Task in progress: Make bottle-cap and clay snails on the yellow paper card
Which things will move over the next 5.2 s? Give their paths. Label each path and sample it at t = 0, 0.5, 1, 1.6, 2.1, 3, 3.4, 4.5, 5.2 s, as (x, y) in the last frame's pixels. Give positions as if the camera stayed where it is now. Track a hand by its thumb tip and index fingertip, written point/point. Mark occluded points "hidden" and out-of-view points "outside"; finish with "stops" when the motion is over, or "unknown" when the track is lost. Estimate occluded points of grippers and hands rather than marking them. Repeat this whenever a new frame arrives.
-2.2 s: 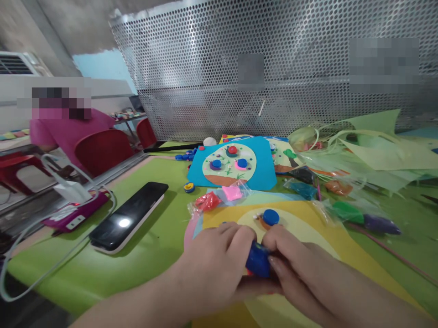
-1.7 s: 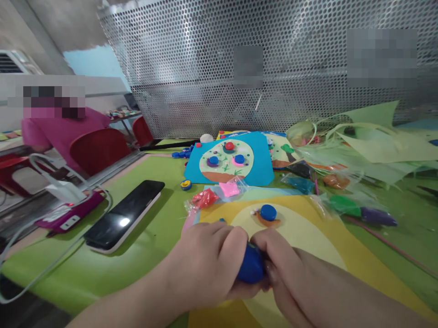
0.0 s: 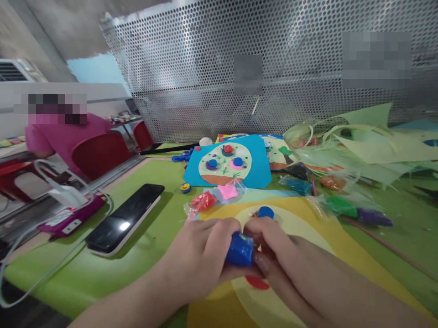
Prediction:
large blue bottle cap: (240, 251) (242, 257) (237, 267) (235, 258) (233, 249) (241, 246) (242, 258) (254, 265) (268, 253)
left hand: (264, 270)/(241, 238) (270, 302)/(244, 252) (259, 270)/(245, 275) (249, 255)/(240, 260) (241, 248)/(238, 260) (260, 247)/(233, 268) (253, 231)/(238, 263) (268, 295)/(280, 257) (243, 251)/(259, 250)
right hand: (260, 253)/(245, 250) (264, 269)/(260, 280) (252, 287)/(244, 284) (248, 277)/(256, 279) (242, 265)/(245, 279) (266, 251)/(279, 278) (312, 204)/(317, 233) (267, 247)/(241, 210) (256, 274)/(255, 234)

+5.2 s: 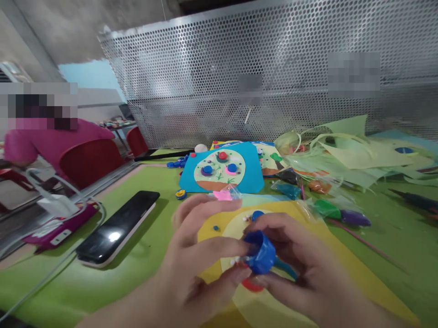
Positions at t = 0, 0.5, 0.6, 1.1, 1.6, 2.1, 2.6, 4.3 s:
large blue bottle cap: (259, 253) (260, 264) (258, 265) (260, 283) (256, 299) (260, 280) (252, 250) (262, 273)
left hand: (237, 252)/(252, 251) (228, 251)/(232, 274) (228, 252)/(230, 276) (245, 286)/(246, 281) (240, 287)/(239, 295) (255, 301)/(229, 279) (230, 244)/(236, 259) (237, 260)/(240, 280)
right hand: (249, 274)/(248, 236) (248, 271)/(254, 271) (249, 268)/(255, 276) (251, 281)/(251, 284) (266, 284)/(253, 296) (305, 261)/(261, 271) (252, 258)/(241, 237) (242, 293)/(249, 261)

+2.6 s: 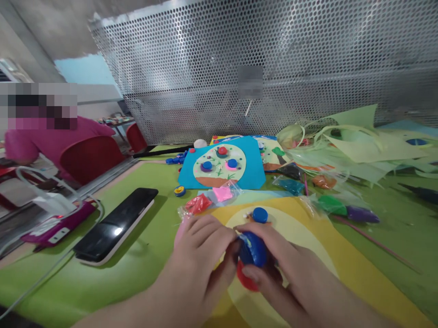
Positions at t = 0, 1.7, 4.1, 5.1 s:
large blue bottle cap: (253, 251) (263, 277) (265, 295) (261, 296)
left hand: (229, 245)/(235, 260) (236, 262)/(239, 284) (241, 279)/(249, 291) (240, 269)/(244, 283)
right hand: (253, 259)/(240, 236) (240, 301)/(248, 264) unknown

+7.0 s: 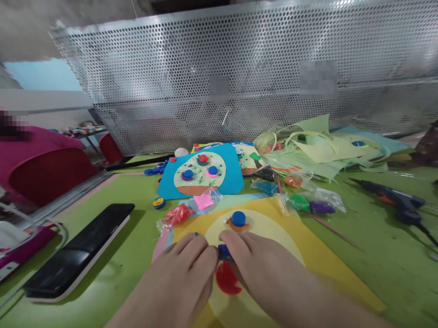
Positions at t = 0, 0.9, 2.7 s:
large blue bottle cap: (225, 252) (253, 257) (245, 275)
left hand: (204, 263)/(212, 279) (197, 250)/(204, 264) (216, 259)/(227, 284)
right hand: (251, 259)/(224, 249) (256, 265)/(231, 252) (251, 295)/(226, 264)

